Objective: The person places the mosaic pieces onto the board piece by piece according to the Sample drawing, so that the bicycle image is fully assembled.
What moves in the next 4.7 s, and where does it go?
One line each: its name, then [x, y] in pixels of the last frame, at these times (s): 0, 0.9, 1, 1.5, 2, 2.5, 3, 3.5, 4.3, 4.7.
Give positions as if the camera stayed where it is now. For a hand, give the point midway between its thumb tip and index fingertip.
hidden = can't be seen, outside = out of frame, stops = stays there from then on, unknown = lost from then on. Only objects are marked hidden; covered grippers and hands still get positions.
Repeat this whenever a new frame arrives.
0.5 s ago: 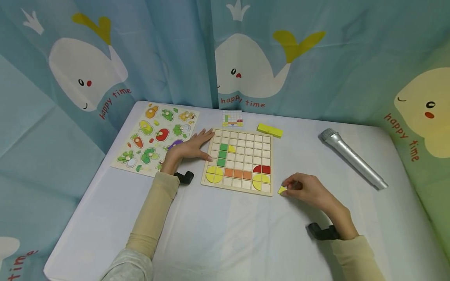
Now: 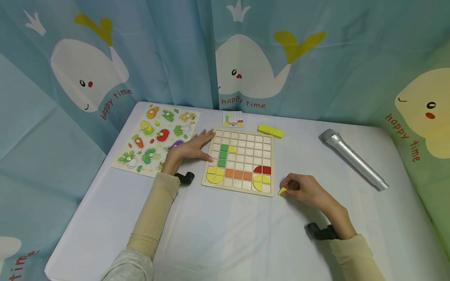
yellow quarter-circle mosaic piece: [282, 190] [275, 188] [273, 188] [266, 189] stops
small blue mosaic piece: hidden hidden hidden hidden hidden hidden hidden [297, 186] [287, 183] [277, 184]
right hand: [291, 192] [285, 185] [284, 185] [277, 187] [279, 184] [286, 184] [301, 186] [306, 187] [294, 185] [287, 184]

